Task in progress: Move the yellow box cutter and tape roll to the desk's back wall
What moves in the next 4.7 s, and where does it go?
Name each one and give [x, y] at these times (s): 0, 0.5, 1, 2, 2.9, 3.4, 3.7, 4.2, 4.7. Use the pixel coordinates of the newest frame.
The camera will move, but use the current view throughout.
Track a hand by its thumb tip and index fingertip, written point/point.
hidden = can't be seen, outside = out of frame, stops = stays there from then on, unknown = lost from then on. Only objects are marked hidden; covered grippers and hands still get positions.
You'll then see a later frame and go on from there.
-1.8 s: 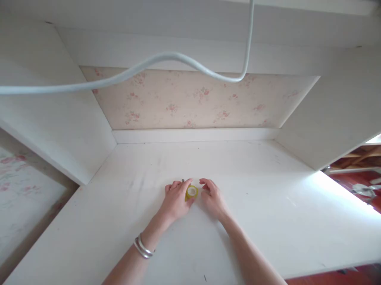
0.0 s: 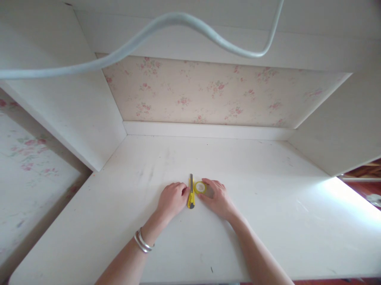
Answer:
yellow box cutter: [191, 192] [191, 192] [191, 192] [191, 192] [191, 189] [195, 190] [231, 192] [244, 192] [243, 198]
yellow tape roll: [200, 187] [199, 187] [200, 187] [200, 189] [252, 188] [254, 192] stops
yellow tape roll: [200, 190] [199, 191] [200, 190] [200, 192] [251, 191] [253, 195] stops
left hand: [188, 188]/[187, 195] [188, 188]/[187, 195] [189, 189]/[189, 191] [189, 189]/[189, 191] [196, 195]/[187, 201] [197, 196]/[192, 201] [234, 201]/[225, 200] [257, 205]/[246, 205] [198, 190]/[192, 203]
right hand: [201, 194]/[202, 181] [200, 196]/[201, 181] [201, 194]/[202, 181] [201, 196]/[201, 181] [250, 194]/[256, 182] [252, 199]/[258, 186] [278, 197]/[281, 191] [274, 196]/[276, 190] [229, 206]/[227, 206]

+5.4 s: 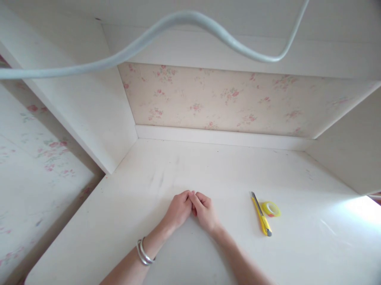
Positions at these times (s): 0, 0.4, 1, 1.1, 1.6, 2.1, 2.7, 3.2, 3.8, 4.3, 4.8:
yellow box cutter: [261, 215] [261, 215] [261, 215] [261, 215] [261, 215] [261, 215] [261, 215] [261, 215] [229, 209] [179, 183] [182, 178]
yellow tape roll: [271, 208] [271, 208] [271, 208] [271, 208] [271, 208] [271, 208] [271, 208] [271, 208] [242, 205] [189, 186] [187, 187]
yellow tape roll: [270, 211] [270, 211] [270, 211] [270, 211] [270, 211] [270, 211] [270, 211] [270, 211] [241, 209] [188, 189] [187, 192]
left hand: [195, 193]/[196, 205] [194, 195]/[196, 205] [193, 194]/[194, 204] [194, 194]/[194, 204] [193, 195]/[194, 204] [194, 194]/[194, 204] [192, 195]/[195, 197] [196, 201]/[199, 197] [214, 227]/[212, 209] [181, 195]/[187, 184] [188, 195]/[190, 182]
right hand: [192, 192]/[195, 208] [192, 194]/[195, 209] [192, 193]/[194, 209] [192, 194]/[193, 209] [192, 194]/[193, 209] [191, 194]/[194, 209] [191, 194]/[192, 209] [277, 215]/[277, 203] [237, 208]/[241, 197] [188, 192]/[190, 179] [195, 198]/[195, 185]

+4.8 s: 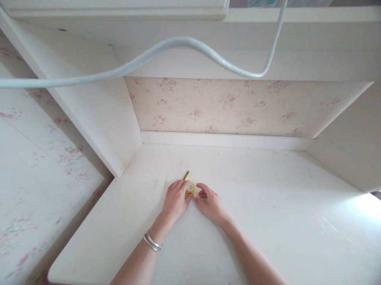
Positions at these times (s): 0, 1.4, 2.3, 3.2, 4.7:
yellow box cutter: [185, 178] [185, 180] [177, 161] [168, 166] [168, 166]
yellow tape roll: [190, 187] [180, 170] [171, 158] stops
yellow tape roll: [190, 192] [186, 191] hidden [173, 171] [173, 171]
left hand: [191, 195]/[193, 183] [184, 187]/[188, 172] [174, 167]/[177, 159] [213, 204]/[217, 198] [213, 203]/[217, 198]
right hand: [198, 198]/[197, 186] [200, 189]/[197, 185] [200, 189]/[196, 187] unknown

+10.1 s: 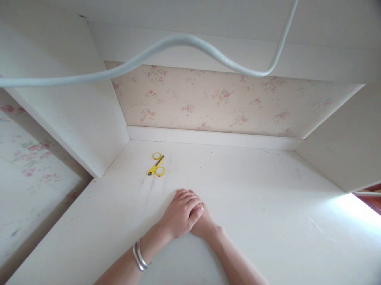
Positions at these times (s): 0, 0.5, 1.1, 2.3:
right hand: [200, 231]/[218, 260] [195, 199]/[206, 192] [194, 190]/[199, 188] [178, 209]/[174, 196]

